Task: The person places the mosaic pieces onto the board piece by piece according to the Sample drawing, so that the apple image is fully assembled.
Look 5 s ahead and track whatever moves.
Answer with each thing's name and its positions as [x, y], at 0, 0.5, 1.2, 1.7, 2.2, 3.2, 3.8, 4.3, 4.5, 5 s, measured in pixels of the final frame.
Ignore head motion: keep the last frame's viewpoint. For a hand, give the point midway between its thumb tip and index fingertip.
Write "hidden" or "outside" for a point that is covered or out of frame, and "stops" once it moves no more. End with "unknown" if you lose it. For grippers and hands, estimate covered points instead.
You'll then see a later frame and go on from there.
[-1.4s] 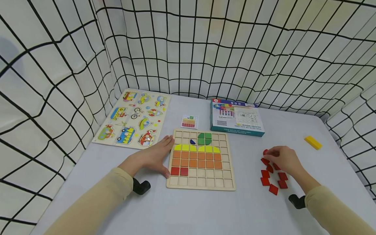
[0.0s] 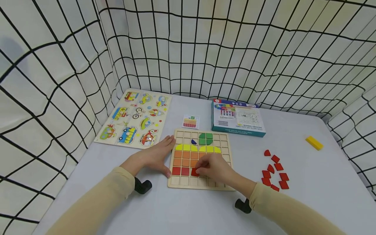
red square mosaic piece: [276, 159] [276, 159] [276, 159] [276, 159] [275, 159] [205, 172] [203, 172] stops
right hand: [189, 170] [187, 169] [223, 157] [268, 157] [267, 159] [200, 169] [195, 170] [219, 163] [248, 160] [270, 167]

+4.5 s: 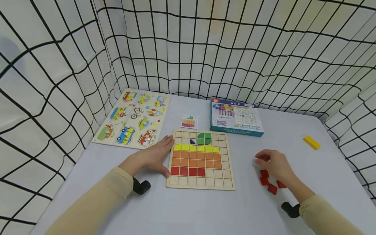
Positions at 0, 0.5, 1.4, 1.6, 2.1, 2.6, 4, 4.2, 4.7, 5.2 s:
red square mosaic piece: [276, 166] [276, 165] [249, 159] [222, 167] [211, 172] stops
red square mosaic piece: [264, 174] [264, 174] [264, 174] [264, 174] [264, 174] [264, 174] [265, 173] [266, 174] [225, 171] [219, 173]
right hand: [247, 160] [268, 166] [243, 159] [217, 165] [202, 170] [201, 170] [257, 173] [256, 174] [220, 168] [212, 170]

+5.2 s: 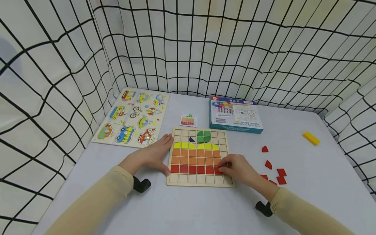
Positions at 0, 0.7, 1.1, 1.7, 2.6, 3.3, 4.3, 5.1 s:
red quarter-circle mosaic piece: [265, 149] [265, 149] [265, 149] [265, 149] [256, 148] [192, 164] [174, 176] [174, 176]
right hand: [211, 168] [218, 164] [257, 159] [257, 151] [246, 149] [186, 163] [168, 178] [212, 158]

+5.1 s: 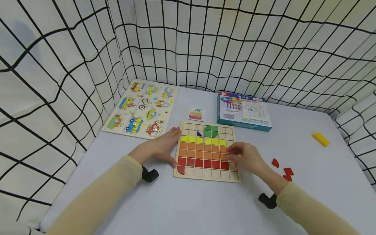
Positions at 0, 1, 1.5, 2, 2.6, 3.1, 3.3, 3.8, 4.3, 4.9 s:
red square mosaic piece: hidden [271, 176] [233, 166] [192, 171] stops
right hand: [219, 154] [260, 177] [225, 165] [185, 167] [181, 168] [178, 171] [180, 171] [218, 158] [277, 167] [281, 171]

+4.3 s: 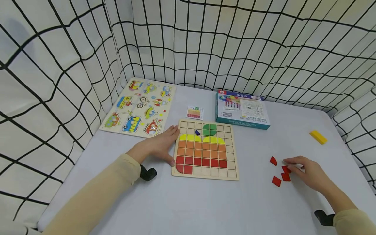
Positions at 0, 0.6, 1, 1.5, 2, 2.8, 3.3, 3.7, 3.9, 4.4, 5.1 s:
red square mosaic piece: [286, 169] [289, 170] [273, 163] [215, 164] [198, 171] stops
red square mosaic piece: [286, 177] [286, 177] [286, 177] [286, 177] [286, 177] [286, 177] [286, 177] [286, 177] [286, 176] [225, 169] [206, 171]
right hand: [275, 165] [279, 170] [263, 162] [209, 161] [191, 168] [211, 162] [272, 171] [275, 177] [274, 175] [219, 166] [198, 169]

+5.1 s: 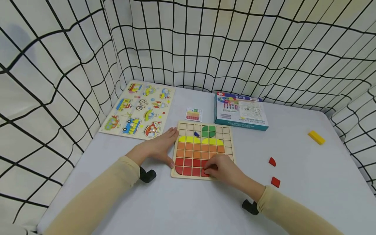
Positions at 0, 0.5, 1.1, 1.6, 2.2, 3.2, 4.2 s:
red square mosaic piece: [276, 182] [276, 182] [276, 182] [275, 182] [226, 174] [214, 173] [214, 173]
right hand: [197, 171] [205, 167] [266, 175] [266, 182] [221, 172] [205, 171] [262, 162]

